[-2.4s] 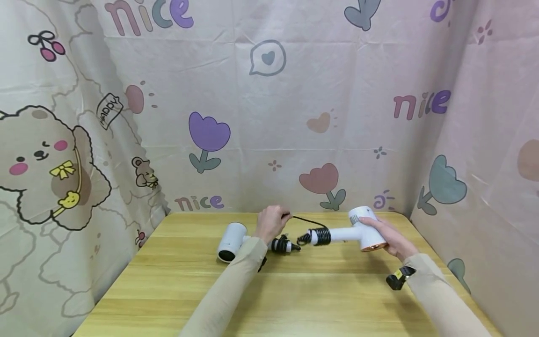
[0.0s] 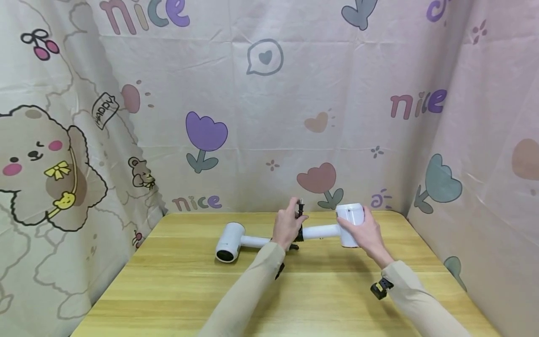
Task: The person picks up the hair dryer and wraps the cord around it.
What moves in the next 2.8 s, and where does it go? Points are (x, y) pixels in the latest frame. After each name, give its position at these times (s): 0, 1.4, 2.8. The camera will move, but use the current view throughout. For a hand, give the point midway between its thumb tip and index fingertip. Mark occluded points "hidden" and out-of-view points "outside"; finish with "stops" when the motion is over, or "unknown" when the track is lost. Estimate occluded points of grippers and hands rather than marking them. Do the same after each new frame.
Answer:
white hair dryer with orange rim and black cord: (335, 230) (347, 245) (359, 249)
left hand: (301, 211) (319, 261) (335, 259)
right hand: (346, 214) (352, 232) (365, 236)

